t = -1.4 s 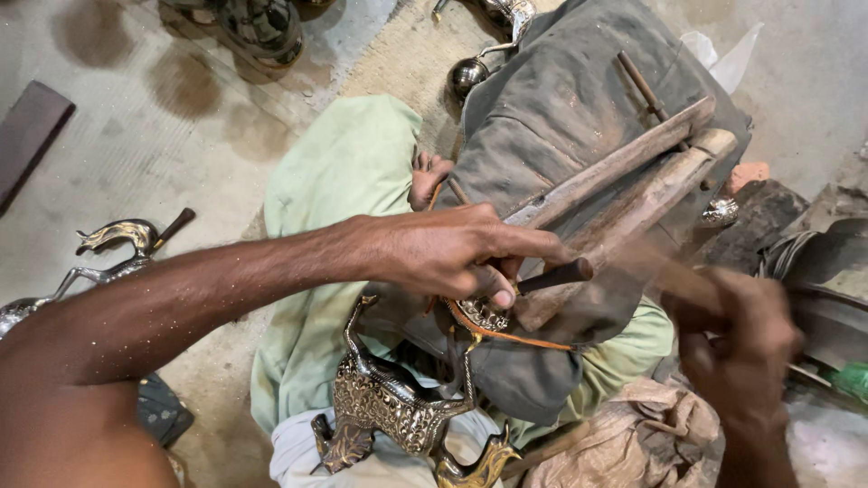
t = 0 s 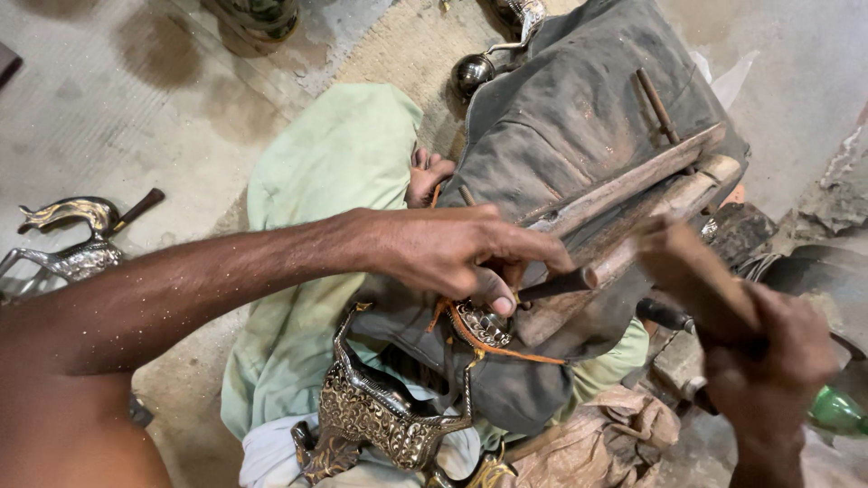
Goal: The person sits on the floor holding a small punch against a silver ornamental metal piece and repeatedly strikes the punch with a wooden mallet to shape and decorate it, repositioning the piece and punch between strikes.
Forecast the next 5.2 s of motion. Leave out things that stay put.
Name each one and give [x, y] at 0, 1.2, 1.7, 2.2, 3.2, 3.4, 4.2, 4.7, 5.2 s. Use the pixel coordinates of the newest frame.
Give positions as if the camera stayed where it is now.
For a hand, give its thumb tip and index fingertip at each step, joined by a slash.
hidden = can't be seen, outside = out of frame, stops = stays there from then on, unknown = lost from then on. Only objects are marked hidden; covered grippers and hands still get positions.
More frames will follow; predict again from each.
wooden mallet bar: [705, 287] [702, 286] [708, 297] [630, 285] [707, 339] [697, 310] [709, 307] [682, 274] [681, 314]
small dark metal punch: [549, 287] [553, 285] [551, 213] [519, 328] [492, 325] [487, 325] [492, 322] [496, 321] [489, 314]
left hand: [514, 320]/[570, 268] [511, 318]/[578, 267] [521, 273]/[565, 228] [512, 357]/[523, 300] [487, 341]/[501, 314] [482, 333]/[497, 292] [488, 333]/[499, 287] [493, 334]/[505, 295] [492, 333]/[514, 312]
right hand: [711, 311]/[751, 293] [731, 322]/[766, 298] [709, 325]/[750, 291] [651, 348]/[694, 291] [731, 357]/[775, 313] [731, 322]/[742, 289] [726, 316]/[764, 288] [710, 321]/[745, 288] [707, 326]/[731, 284]

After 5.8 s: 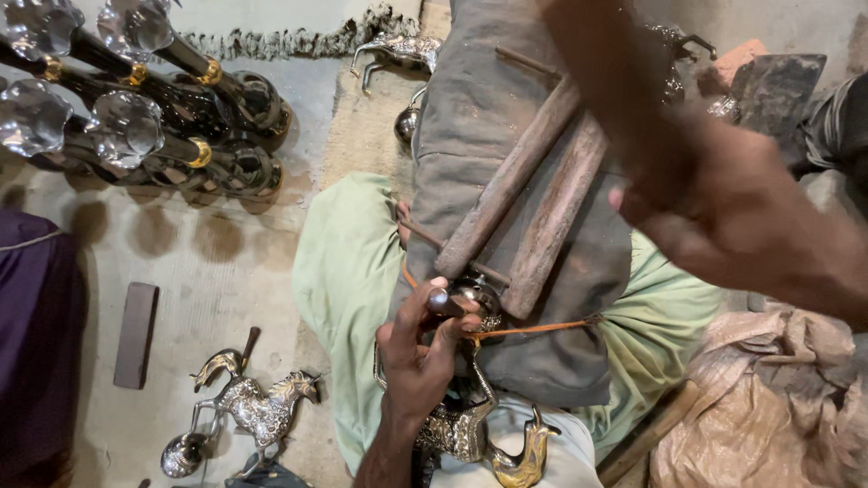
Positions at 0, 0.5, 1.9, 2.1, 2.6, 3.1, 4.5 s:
wooden mallet bar: [637, 108] [588, 176] [608, 170] [603, 173] [600, 190] [570, 129] [579, 146]
small dark metal punch: [446, 304] [441, 303] [441, 297] [443, 298] [413, 285] [433, 288] [436, 275]
left hand: [459, 316]/[442, 281] [458, 311]/[418, 270] [464, 308]/[428, 265] [465, 308]/[435, 267] [442, 299]/[398, 258] [451, 300]/[427, 261] [455, 292]/[432, 246]
right hand: [620, 197]/[631, 144] [616, 178]/[593, 142] [634, 183]/[608, 136] [646, 185]/[612, 142] [646, 195]/[599, 147] [607, 142]/[576, 97] [618, 154]/[582, 112]

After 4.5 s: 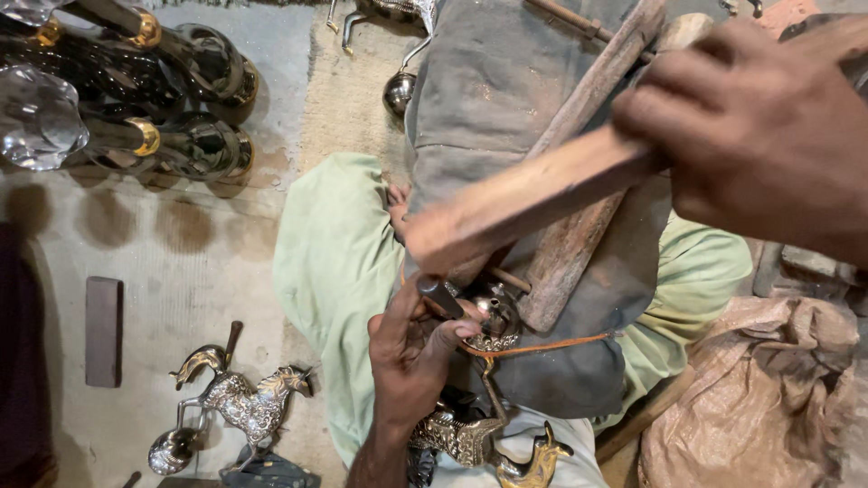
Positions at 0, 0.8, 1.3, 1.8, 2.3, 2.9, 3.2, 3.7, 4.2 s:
wooden mallet bar: [624, 152] [605, 154] [634, 181] [576, 129] [531, 117] [564, 171] [550, 109] [554, 87] [572, 162]
small dark metal punch: [443, 301] [445, 303] [435, 307] [422, 275] [440, 279] [434, 276] [439, 267] stops
left hand: [466, 321]/[438, 267] [464, 324]/[440, 271] [445, 316]/[413, 266] [453, 317]/[431, 259] [459, 316]/[446, 264] [465, 311]/[440, 269] [468, 309]/[448, 251] stops
right hand: [671, 163]/[634, 111] [664, 161]/[635, 106] [694, 189]/[630, 143] [627, 228]/[629, 141] [635, 167]/[592, 91] [689, 170]/[631, 132] [635, 154]/[613, 110] [650, 166]/[611, 111] [669, 175]/[653, 140]

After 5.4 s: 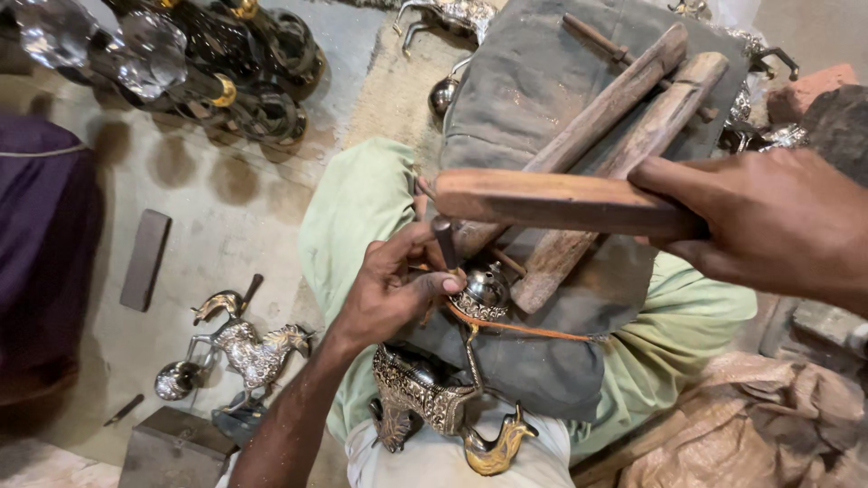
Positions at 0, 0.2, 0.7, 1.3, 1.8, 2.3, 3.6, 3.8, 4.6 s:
wooden mallet bar: [583, 203] [608, 204] [633, 299] [625, 305] [667, 308] [668, 302] [809, 283] [799, 276] [844, 258]
small dark metal punch: [448, 248] [454, 227] [572, 299] [564, 291] [559, 291] [553, 290] [534, 284] [535, 284] [520, 269]
left hand: [456, 277]/[448, 254] [466, 270]/[461, 211] [526, 310]/[590, 284] [521, 307]/[574, 275] [516, 304]/[574, 277] [508, 302]/[570, 277] [499, 293]/[560, 270] [495, 294]/[561, 268] [480, 290]/[545, 254]
right hand: [667, 245]/[660, 195] [634, 281]/[651, 220] [611, 347]/[642, 313] [630, 344]/[659, 321] [635, 345]/[664, 315] [649, 334]/[679, 319] [694, 317]/[722, 305] [700, 305]/[743, 272] [794, 319]/[825, 302]

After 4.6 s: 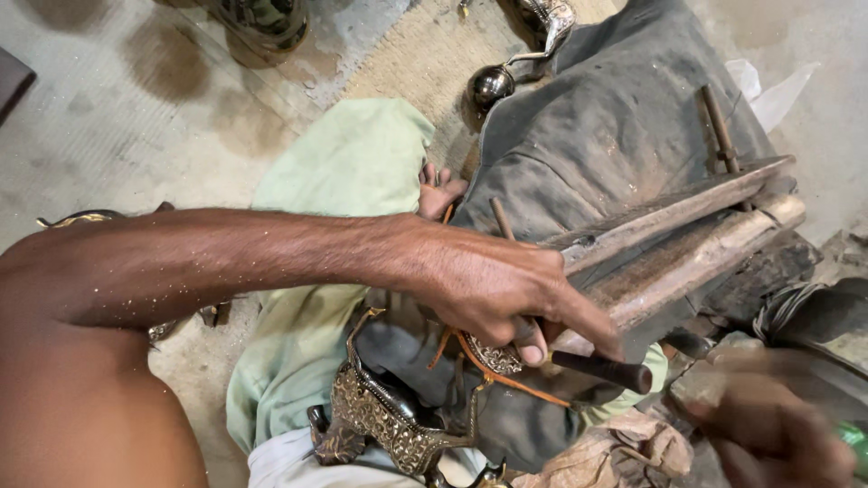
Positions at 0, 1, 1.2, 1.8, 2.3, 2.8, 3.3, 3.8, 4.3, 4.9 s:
wooden mallet bar: [766, 386] outside outside outside [854, 351] outside outside [684, 230] [660, 194] [692, 138]
small dark metal punch: [594, 367] [586, 349] [585, 338] [570, 319] [561, 306] [558, 304] [546, 300] [496, 270] [487, 273] [494, 261]
left hand: [535, 371]/[629, 363] [527, 359]/[622, 336] [532, 352]/[630, 324] [521, 343]/[613, 307] [514, 333]/[603, 289] [511, 325]/[601, 278] [508, 321]/[589, 281] [493, 322]/[503, 262] [484, 317]/[492, 258] [491, 311]/[500, 239]
right hand: [713, 421]/[739, 415] [768, 423]/[794, 408] [778, 418]/[806, 400] [805, 403]/[834, 376] [813, 393]/[843, 359] [821, 390]/[853, 347] [821, 383]/[853, 333] [761, 307]/[761, 233] [759, 249]/[747, 189] [733, 261]/[728, 220]

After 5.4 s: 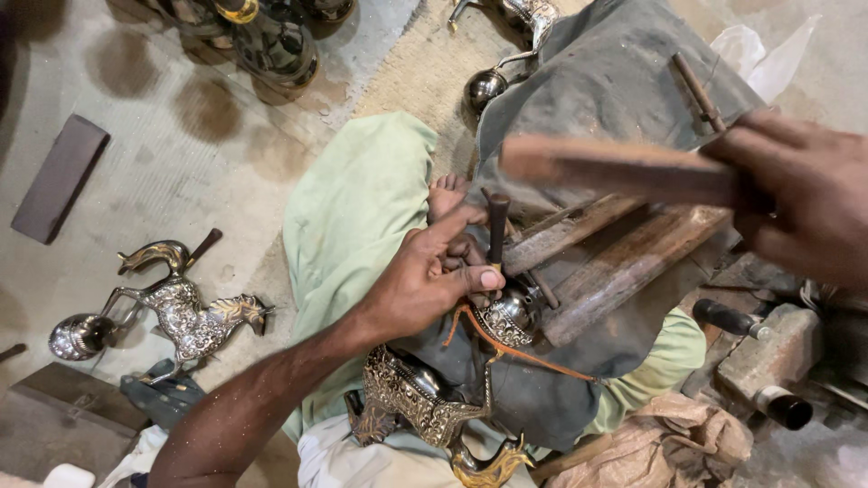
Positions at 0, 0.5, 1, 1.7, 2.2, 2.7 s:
wooden mallet bar: [644, 169] [680, 99] [639, 193] [706, 159] [731, 221] [731, 221]
small dark metal punch: [496, 235] [497, 235] [498, 237] [342, 327] [349, 364] [298, 374]
silver horse figurine on a ball: [414, 397] [414, 397] [414, 397] [414, 397] [412, 400] [377, 415]
left hand: [496, 279]/[501, 218] [497, 280]/[504, 222] [493, 278]/[501, 219] [351, 349]/[349, 347] [393, 389]/[365, 360] [343, 425]/[319, 371]
right hand: [738, 220]/[719, 178] [751, 225]/[723, 180] [754, 230]/[727, 178] [694, 228]/[768, 146] [489, 467]/[491, 445] [456, 464]/[448, 451]

